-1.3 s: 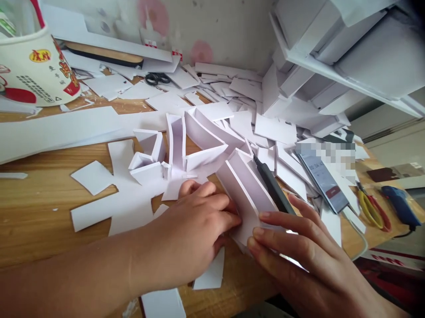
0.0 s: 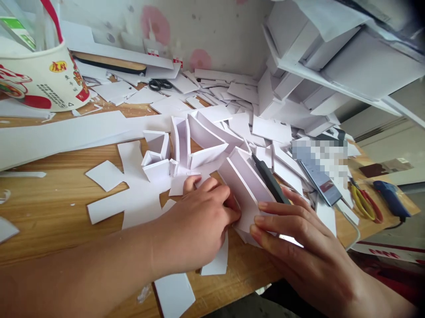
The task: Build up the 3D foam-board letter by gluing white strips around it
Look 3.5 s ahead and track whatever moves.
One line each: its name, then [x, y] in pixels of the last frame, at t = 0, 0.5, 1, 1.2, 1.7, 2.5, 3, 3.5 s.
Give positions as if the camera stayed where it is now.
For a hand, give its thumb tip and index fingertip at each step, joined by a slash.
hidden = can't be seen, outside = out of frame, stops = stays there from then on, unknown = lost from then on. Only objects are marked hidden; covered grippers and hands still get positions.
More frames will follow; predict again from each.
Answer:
white foam-board letter stroke with strip walls: [246, 194] [246, 191] [249, 190] [256, 194] [258, 192] [259, 189] [258, 204] [257, 203]
left hand: [224, 222]/[231, 231] [225, 223]/[236, 233] [236, 228]/[242, 223] [255, 230]/[253, 216] [244, 217]/[259, 196] [239, 215]/[265, 202] [246, 220]/[266, 205] [244, 220]/[268, 205]
right hand: [272, 240]/[251, 235] [268, 239]/[252, 235] [267, 244]/[253, 235] [267, 244]/[251, 234] [267, 247]/[248, 238] [269, 250]/[252, 239] [336, 252]/[338, 239] [308, 265]/[290, 248]

